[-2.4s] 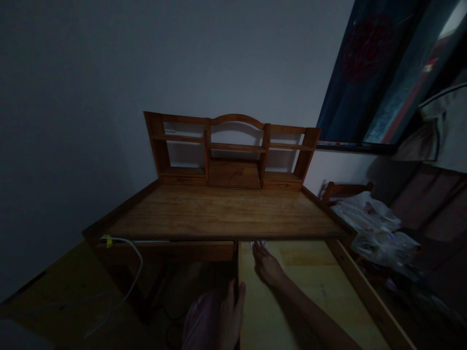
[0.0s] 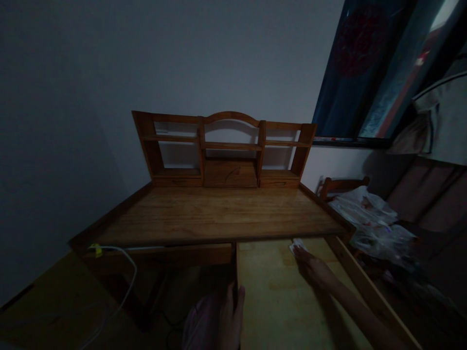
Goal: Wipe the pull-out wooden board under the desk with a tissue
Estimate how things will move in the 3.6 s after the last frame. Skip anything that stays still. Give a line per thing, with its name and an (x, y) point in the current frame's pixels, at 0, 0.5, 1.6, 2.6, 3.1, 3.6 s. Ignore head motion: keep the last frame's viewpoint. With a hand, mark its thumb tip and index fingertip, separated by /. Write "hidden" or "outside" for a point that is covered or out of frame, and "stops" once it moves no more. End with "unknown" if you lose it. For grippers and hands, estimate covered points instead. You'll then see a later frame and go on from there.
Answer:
white tissue: (298, 247) (326, 262) (249, 254) (319, 244) (292, 254) (259, 269)
right hand: (307, 264)/(293, 250) (320, 271)/(316, 274) (260, 275)/(245, 261) (325, 259)/(319, 246) (287, 266)/(283, 249) (269, 299)/(246, 280)

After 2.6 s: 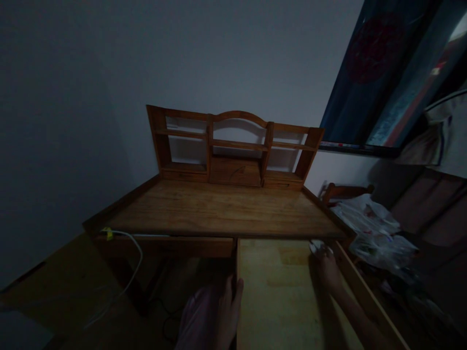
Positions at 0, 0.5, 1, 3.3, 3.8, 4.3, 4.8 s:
white tissue: (319, 247) (291, 254) (258, 264) (337, 271) (299, 271) (257, 277) (257, 277)
right hand: (323, 261)/(318, 249) (286, 264)/(282, 248) (266, 293)/(246, 273) (338, 285)/(331, 268) (300, 288)/(292, 270) (267, 305)/(252, 282) (268, 306)/(252, 282)

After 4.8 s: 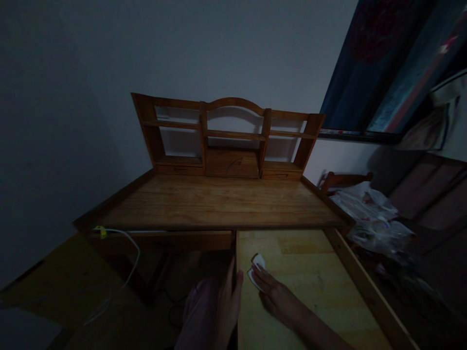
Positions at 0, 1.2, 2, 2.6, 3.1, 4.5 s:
white tissue: (257, 268) (257, 268) (258, 269) (277, 254) (296, 251) (301, 255)
right hand: (267, 295)/(251, 273) (266, 295)/(251, 274) (267, 297)/(251, 274) (281, 274)/(271, 257) (298, 269)/(289, 250) (302, 270)/(293, 255)

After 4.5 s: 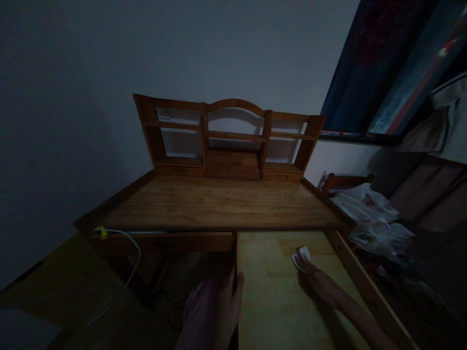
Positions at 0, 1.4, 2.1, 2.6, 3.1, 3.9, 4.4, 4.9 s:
white tissue: (301, 257) (253, 265) (331, 252) (333, 275) (289, 253) (271, 256) (270, 260) hidden
right hand: (303, 272)/(294, 257) (264, 286)/(248, 272) (333, 262)/(326, 250) (324, 284)/(320, 286) (281, 268)/(278, 258) (275, 270)/(264, 258) (279, 260)/(272, 253) unknown

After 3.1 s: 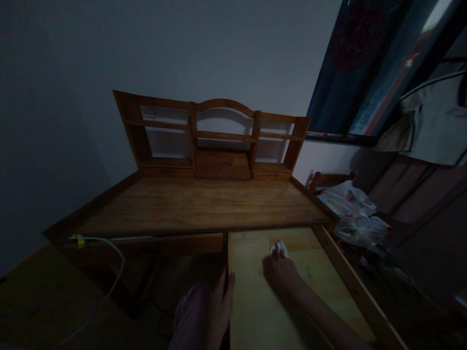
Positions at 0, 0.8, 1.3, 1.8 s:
white tissue: (279, 250) (262, 254) (260, 258) hidden
left hand: (228, 280)/(231, 268) (226, 290)/(232, 272) unknown
right hand: (272, 265)/(269, 255) (266, 267)/(255, 256) (269, 257)/(263, 251) unknown

